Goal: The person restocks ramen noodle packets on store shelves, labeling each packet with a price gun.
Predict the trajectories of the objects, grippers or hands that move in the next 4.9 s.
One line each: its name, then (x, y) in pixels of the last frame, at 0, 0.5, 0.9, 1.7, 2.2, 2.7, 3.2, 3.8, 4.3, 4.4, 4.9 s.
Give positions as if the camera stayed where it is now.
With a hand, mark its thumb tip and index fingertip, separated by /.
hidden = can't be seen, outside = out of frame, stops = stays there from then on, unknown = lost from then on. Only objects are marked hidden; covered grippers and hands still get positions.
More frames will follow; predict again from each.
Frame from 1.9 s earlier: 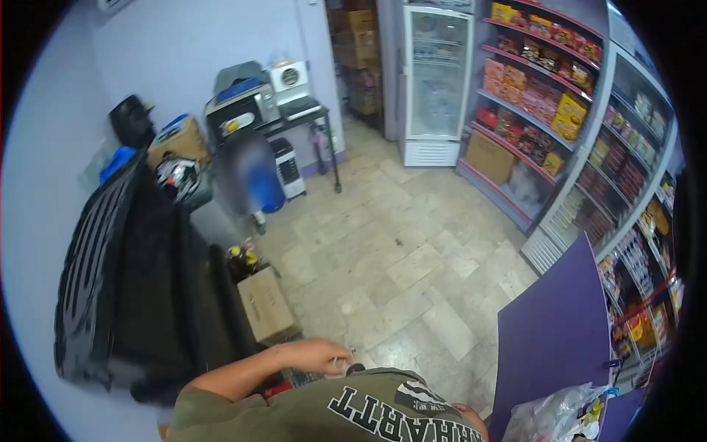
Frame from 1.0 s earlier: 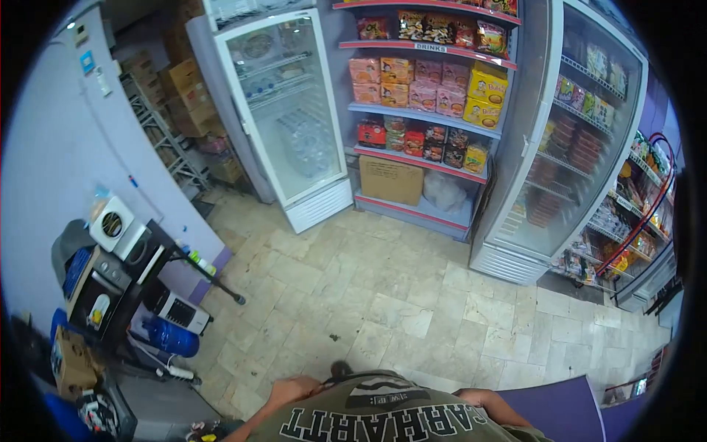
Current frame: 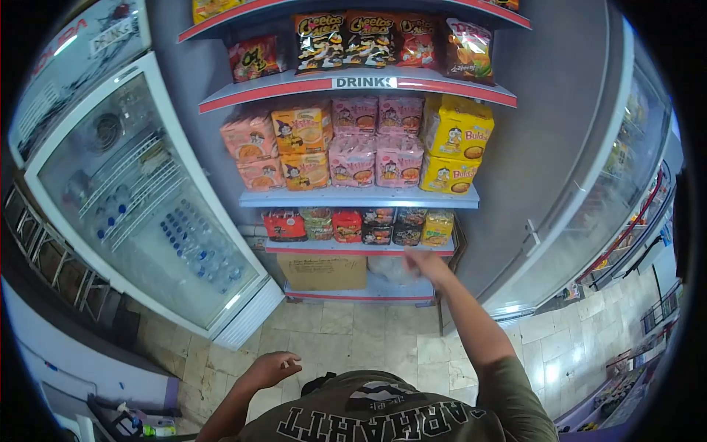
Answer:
clear and pink plastic multipack wrapper: (399, 161) (396, 156) (397, 171) (401, 164) (397, 158) (391, 152) (395, 163) (395, 157) (394, 163) (394, 165) (390, 145)
pink ramen packet: hidden hidden hidden hidden hidden hidden (412, 216) (404, 191) (399, 191) (395, 192) hidden
left hand: (300, 370)/(297, 360) (317, 213)/(320, 211) (382, 155)/(390, 148) (405, 149)/(405, 152) (373, 122)/(376, 127) (385, 133)/(388, 123) (382, 130)/(386, 127) (403, 137)/(401, 134) (404, 140)/(399, 145) (403, 144)/(399, 147) (397, 115)/(403, 124)
right hand: (409, 247)/(409, 266) (402, 150)/(395, 159) (417, 176)/(415, 185) (409, 161)/(420, 161) (431, 154)/(432, 154) (384, 158)/(390, 144) (410, 244)/(412, 236) (389, 177)/(417, 145) (385, 182)/(403, 152) (385, 187)/(404, 155) (388, 176)/(406, 150)

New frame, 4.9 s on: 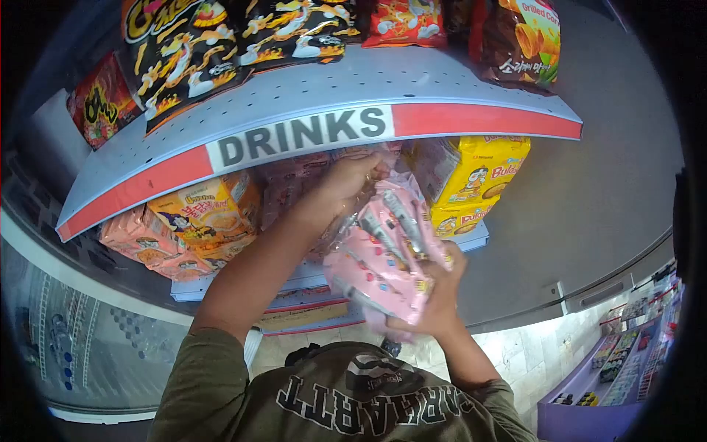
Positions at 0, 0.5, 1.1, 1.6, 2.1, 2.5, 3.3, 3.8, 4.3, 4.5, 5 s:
clear and pink plastic multipack wrapper: (373, 227) (312, 332) (296, 328) (284, 330) (319, 322) (396, 396) hidden hidden hidden hidden hidden
left hand: (377, 153)/(389, 167) (316, 325)/(314, 303) (249, 319)/(260, 300) (237, 340)/(249, 324) (269, 324)/(278, 327) (399, 379)/(408, 375) unknown
right hand: (384, 313)/(413, 263) (410, 347)/(391, 313) (436, 321)/(466, 271) (376, 249)/(362, 240) (357, 298)/(361, 271) (386, 406)/(392, 393) unknown

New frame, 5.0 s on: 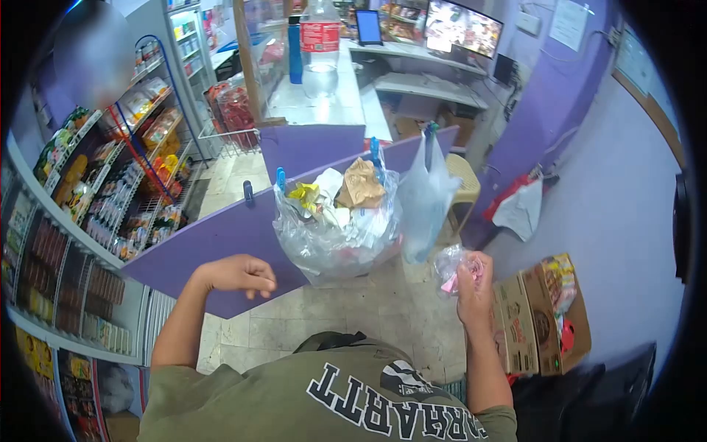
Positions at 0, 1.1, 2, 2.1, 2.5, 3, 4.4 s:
clear and pink plastic multipack wrapper: (455, 271) (343, 220) (330, 209) (328, 208) (322, 202) (330, 217) hidden
clear plastic trash bag: (337, 221) (334, 195) (330, 193) (330, 193) (325, 196) (332, 200) (352, 229)
left hand: (273, 287)/(271, 290) (357, 226)/(354, 217) (357, 218)/(358, 212) (354, 220)/(355, 213) (343, 229)/(345, 223) (351, 224)/(345, 224) (517, 264)/(516, 256)
right hand: (463, 268)/(467, 256) (355, 222)/(329, 218) (335, 243)/(329, 242) (338, 240)/(331, 237) (353, 216)/(334, 204) (350, 237)/(345, 229) (525, 295)/(523, 287)

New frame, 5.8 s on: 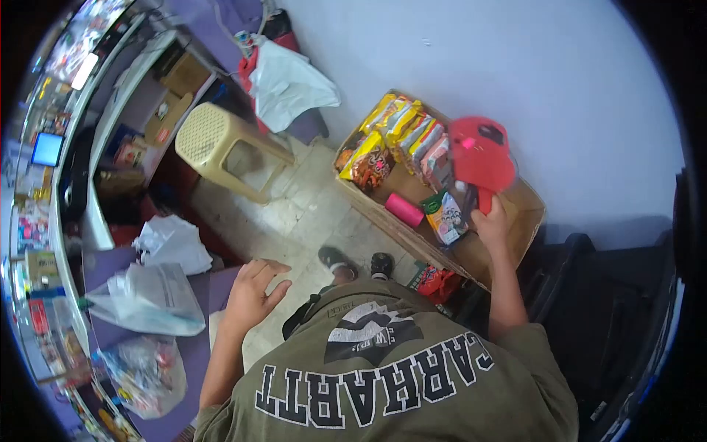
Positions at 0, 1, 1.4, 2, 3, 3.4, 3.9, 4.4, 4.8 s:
red price gun: (481, 158) outside outside outside outside stops
left hand: (288, 286)/(286, 272) outside outside outside outside outside stops
right hand: (476, 208)/(480, 195) outside outside outside outside stops

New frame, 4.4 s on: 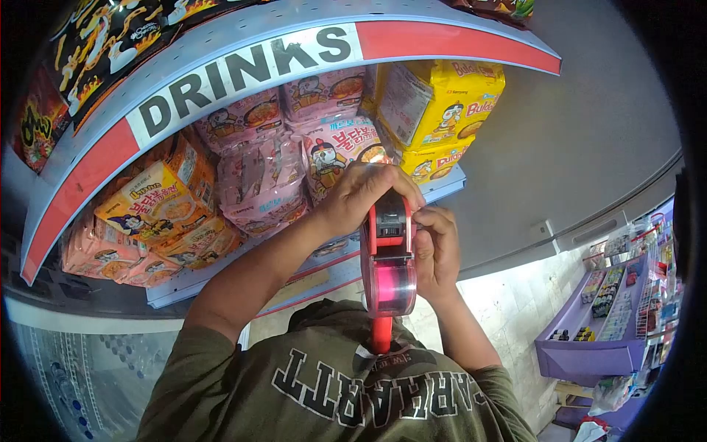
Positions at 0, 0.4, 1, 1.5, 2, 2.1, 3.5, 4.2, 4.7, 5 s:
red price gun: (389, 257) (392, 266) (400, 268) (392, 261) (419, 255) (428, 215) (369, 146) (467, 229) (391, 161) (385, 173)
pink ramen packet: (345, 152) (345, 152) (345, 152) (345, 152) (345, 152) (350, 147) (257, 156) (257, 156) hidden hidden
pink ramen packet: hidden hidden hidden hidden hidden hidden (323, 160) (368, 187) (246, 149) (248, 155)
left hand: (388, 163)/(410, 208) (385, 171)/(410, 213) (395, 170)/(420, 215) (373, 166)/(399, 205) (413, 219)/(416, 194) (349, 142)/(336, 114) (320, 198)/(317, 193) (358, 197)/(380, 233) (214, 176)/(240, 181) (298, 214)/(316, 232)
right hand: (416, 232)/(419, 217) (415, 239)/(420, 228) (424, 244)/(442, 246) (432, 274)/(426, 227) (391, 291)/(397, 266) (407, 263)/(417, 242) (379, 184)/(387, 182) (461, 274)/(462, 262) (395, 205)/(394, 196) (400, 213)/(407, 203)

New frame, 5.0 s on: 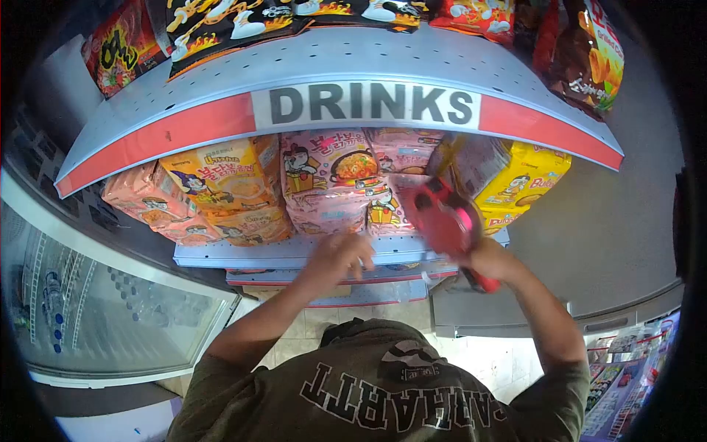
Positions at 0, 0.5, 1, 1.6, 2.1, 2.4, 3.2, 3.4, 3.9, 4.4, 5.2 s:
red price gun: (444, 219) (480, 251) (438, 216) (491, 286) (625, 233) (565, 84) (509, 68) (509, 68) (509, 68) (509, 68) hidden
pink ramen packet: (389, 206) (405, 213) (389, 285) (324, 152) (321, 150) (321, 150) hidden hidden hidden hidden hidden
pink ramen packet: hidden hidden (394, 208) (394, 208) (399, 206) (401, 210) (333, 146) (326, 147) (327, 151) (452, 297) (556, 429)
left hand: (362, 233)/(369, 253) (395, 228)/(403, 246) (363, 308)/(366, 327) (313, 172)/(343, 184) (387, 219)/(400, 238) (396, 226)/(403, 239) (297, 151)/(324, 165) (279, 174)/(298, 187) (255, 149)/(293, 153) (408, 313)/(428, 302) (579, 412)/(571, 408)
right hand: (447, 259)/(454, 252) (473, 292)/(475, 285) (441, 252)/(452, 240) (483, 323)/(485, 305) (614, 298)/(628, 262) (619, 151)/(620, 107) (488, 223)/(505, 209) (418, 143)/(405, 147) (366, 118)/(342, 132) (484, 353)/(518, 304) outside

